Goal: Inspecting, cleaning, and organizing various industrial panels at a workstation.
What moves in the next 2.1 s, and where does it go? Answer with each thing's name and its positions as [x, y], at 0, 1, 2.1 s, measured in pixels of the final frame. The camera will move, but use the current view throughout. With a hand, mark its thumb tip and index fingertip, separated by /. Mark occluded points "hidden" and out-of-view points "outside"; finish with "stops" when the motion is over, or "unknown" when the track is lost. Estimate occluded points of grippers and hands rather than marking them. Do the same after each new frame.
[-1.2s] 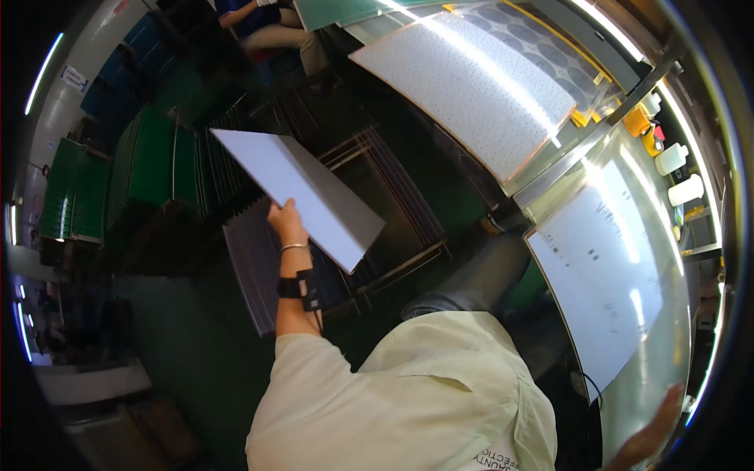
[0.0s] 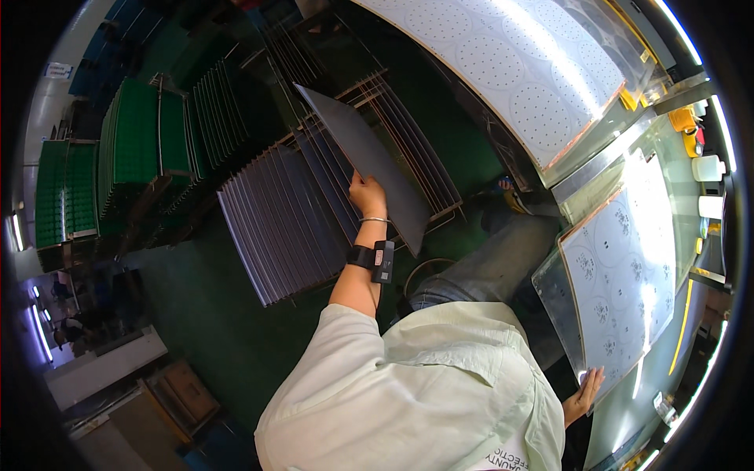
pale gray rectangular panel: [368, 162] [364, 117] hidden
left hand: [369, 175]/[363, 166] [384, 149]/[379, 133] [542, 205]/[522, 217]
right hand: [587, 381]/[594, 370] [586, 385]/[594, 372] [551, 405]/[549, 405]

